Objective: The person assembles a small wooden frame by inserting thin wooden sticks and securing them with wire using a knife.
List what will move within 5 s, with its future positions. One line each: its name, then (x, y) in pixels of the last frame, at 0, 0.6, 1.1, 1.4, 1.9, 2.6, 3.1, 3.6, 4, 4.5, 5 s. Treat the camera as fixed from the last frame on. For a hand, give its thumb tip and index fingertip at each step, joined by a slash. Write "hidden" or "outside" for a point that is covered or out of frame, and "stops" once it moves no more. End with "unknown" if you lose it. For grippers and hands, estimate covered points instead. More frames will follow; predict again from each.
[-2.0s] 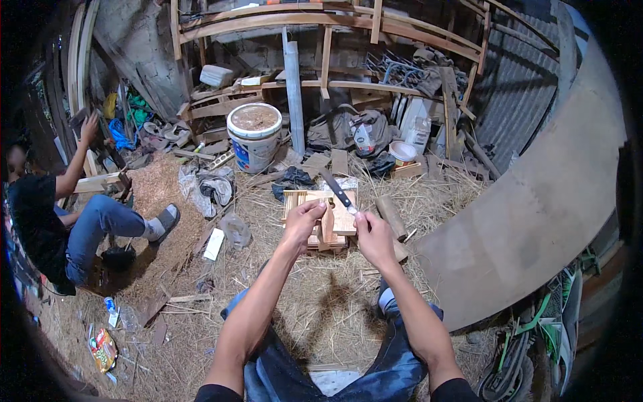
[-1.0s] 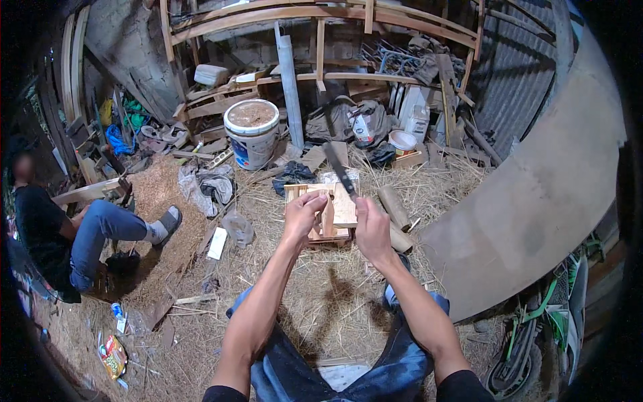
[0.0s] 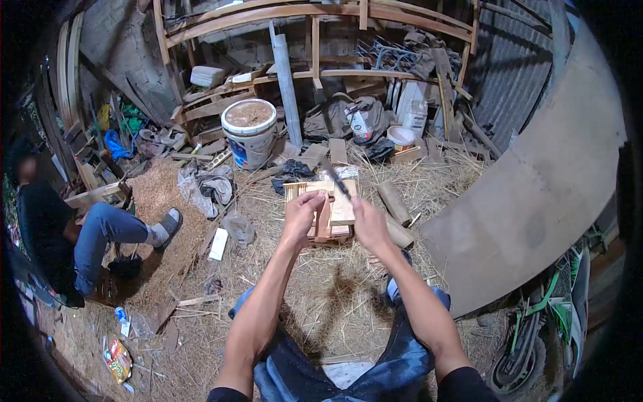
black-handled knife: (342, 187) (338, 196) (335, 202) (352, 186) (381, 166) (383, 177) (375, 178) (376, 167) (374, 169) (372, 172) (369, 175)
small wooden frame with thin sticks: (323, 216) (325, 228) (321, 232) (327, 204) (355, 168) (350, 173) stops
left hand: (321, 193)/(327, 194) (312, 196)/(321, 190) (308, 194)/(315, 191) (278, 180)/(286, 181) (350, 209)/(340, 194) (327, 202)/(324, 196) (333, 207)/(333, 195) (339, 214)/(339, 202) (336, 214)/(337, 206) stops
right hand: (353, 199)/(358, 211) (350, 236)/(358, 217) (343, 247)/(345, 230) (345, 225)/(354, 214) (351, 196)/(360, 196) (352, 200)/(367, 203) (350, 203)/(365, 208) (352, 201)/(364, 210) (350, 204)/(361, 214) (348, 205)/(361, 213) (348, 208)/(352, 211)

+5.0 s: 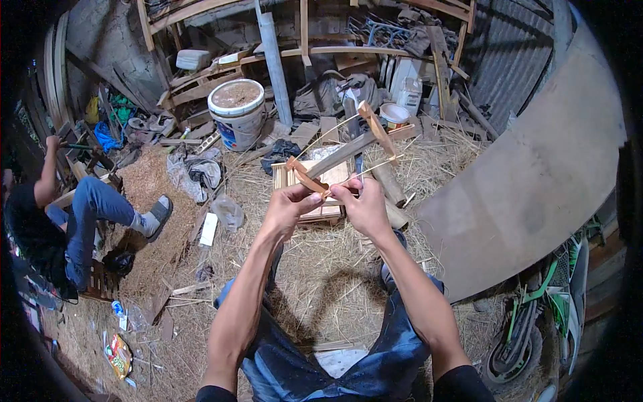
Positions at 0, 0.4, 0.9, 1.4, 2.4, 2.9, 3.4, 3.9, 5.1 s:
black-handled knife: (358, 153) (359, 153) (359, 153) (360, 154) (360, 146) (408, 141) (406, 139) (362, 148) (328, 169)
small wooden frame with thin sticks: (341, 154) (342, 155) (343, 154) (344, 155) (339, 155) (333, 162) (332, 158) (332, 178) (316, 174)
left hand: (322, 197)/(323, 188) (322, 198)/(324, 190) (322, 197)/(323, 189) (321, 197)/(323, 189) (328, 188)/(324, 184) (315, 190)/(317, 188) (305, 180)/(312, 185) (335, 205)/(320, 170) (321, 178)/(317, 169)
right hand: (335, 189)/(340, 192) (337, 187)/(340, 191) (337, 186)/(341, 192) (337, 186)/(339, 190) (335, 181)/(339, 186) (376, 154)/(385, 165) (372, 159)/(373, 162) (333, 184)/(347, 183) (345, 187)/(340, 171)

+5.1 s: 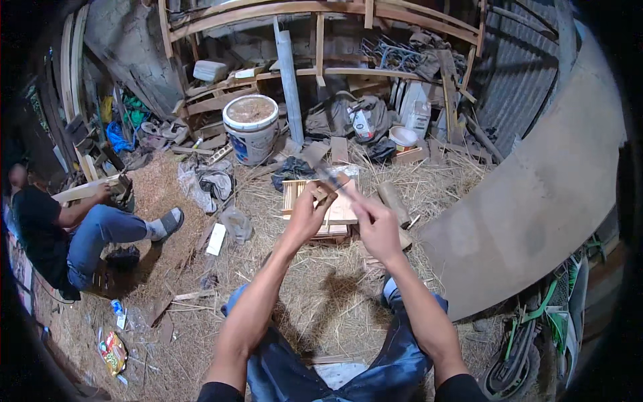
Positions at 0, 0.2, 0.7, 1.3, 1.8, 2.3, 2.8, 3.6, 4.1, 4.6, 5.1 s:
black-handled knife: (340, 189) (323, 184) (321, 188) (354, 162) (383, 176) (383, 176) (383, 176) (390, 164) stops
small wooden frame with thin sticks: (328, 193) (322, 190) (321, 187) (313, 184) (329, 175) (361, 172) (346, 171) (353, 168) stops
left hand: (332, 197)/(328, 188) (330, 194)/(326, 184) (330, 193)/(324, 183) (321, 181)/(322, 180) (298, 158)/(313, 153) (332, 193)/(341, 195) (316, 189)/(318, 187) (335, 203)/(334, 194) (335, 201)/(334, 190) stops
right hand: (355, 206)/(351, 191) (355, 204)/(351, 190) (355, 204)/(350, 191) (361, 196)/(360, 197) (354, 200)/(350, 200) (351, 203)/(342, 209) (350, 211)/(365, 202) stops

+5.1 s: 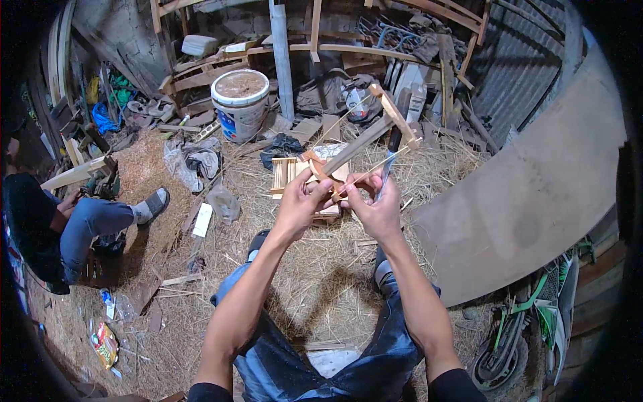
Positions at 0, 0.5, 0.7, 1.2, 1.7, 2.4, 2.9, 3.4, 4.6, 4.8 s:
black-handled knife: (394, 144) (382, 153) (370, 154) (367, 154) (396, 107) (356, 143) (399, 132) (351, 140) (418, 140) (427, 145)
small wooden frame with thin sticks: (357, 146) (351, 147) (343, 148) (337, 147) (315, 134) (309, 141) (312, 141) (316, 143) (345, 149) (342, 153)
left hand: (330, 181)/(331, 168) (327, 181)/(323, 169) (324, 181)/(302, 167) (329, 192)/(328, 189) (309, 175)/(310, 173) (296, 177)/(295, 172) (295, 177)/(294, 174) (295, 179)/(293, 175) (308, 170)/(297, 157) (298, 159)/(301, 154)
right hand: (349, 186)/(364, 186) (344, 187)/(357, 186) (337, 183)/(351, 184) (336, 179)/(348, 180) (399, 144)/(387, 170) (386, 165)/(377, 189) (390, 166)/(379, 184) (375, 167)/(369, 188) (378, 165)/(393, 163) (382, 166)/(394, 163)

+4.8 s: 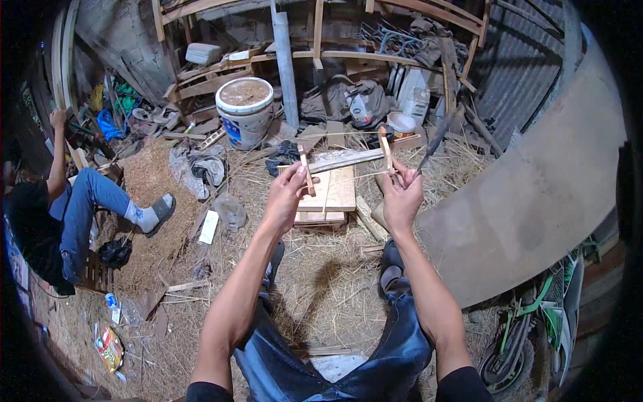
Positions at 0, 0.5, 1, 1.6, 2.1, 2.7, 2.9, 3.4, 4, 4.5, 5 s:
black-handled knife: (430, 151) (414, 146) (411, 144) (398, 147) (397, 148) (365, 170) (353, 176) (336, 190) (340, 182) (340, 182) (357, 185)
small wooden frame with thin sticks: (346, 161) (333, 166) (331, 183) (338, 188) (338, 191) (341, 213) (331, 215) (331, 202) (327, 199) (327, 200) (312, 196)
left hand: (303, 167)/(306, 162) (290, 167)/(297, 162) (282, 163)/(295, 163) (294, 165)/(304, 168) (292, 165)/(299, 164) (350, 204)/(348, 207) (339, 197)/(337, 206) (323, 187)/(323, 196) (326, 185)/(328, 191) (326, 186)/(329, 191) (307, 165)/(308, 156)
right hand: (385, 172)/(398, 169) (377, 183)/(385, 163) (402, 164)/(383, 169) (397, 168)/(374, 174) (398, 165)/(375, 172) (383, 174)/(371, 180) (376, 184)/(364, 191) (363, 199)/(358, 213) (358, 197)/(354, 215) (362, 193)/(358, 216) (344, 208)/(346, 214)

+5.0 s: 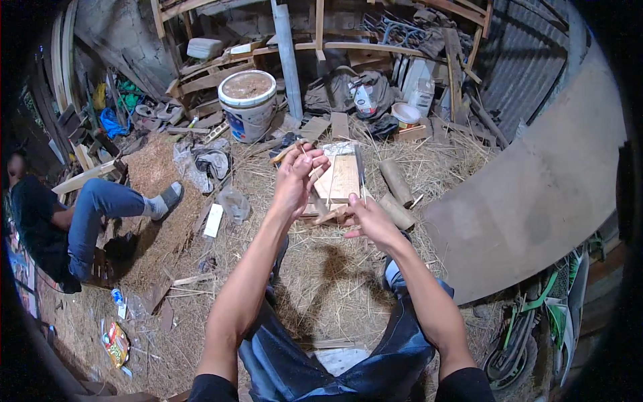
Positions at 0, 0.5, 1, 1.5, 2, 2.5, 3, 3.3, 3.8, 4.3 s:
black-handled knife: (361, 176) (389, 158) (399, 160) (395, 159) (396, 158) (396, 157) (394, 156) (407, 158) (406, 158) (404, 163)
small wooden frame with thin sticks: (314, 187) (314, 170) (308, 165) (303, 164) (303, 165) (302, 165) (307, 169) (309, 163) (306, 155) (317, 155)
left hand: (309, 155)/(311, 146) (327, 163)/(322, 153) (350, 179)/(345, 171) (345, 175)/(340, 169) (347, 176)/(343, 170) (347, 176)/(343, 169) (353, 183)/(351, 174) stops
right hand: (347, 199)/(349, 205) (345, 197)/(361, 189) (353, 195)/(370, 188) (350, 196)/(368, 187) (351, 195)/(370, 186) (352, 195)/(370, 186) (357, 195)/(371, 185) (362, 190)/(384, 184) (360, 191)/(381, 185) (360, 192)/(371, 187)

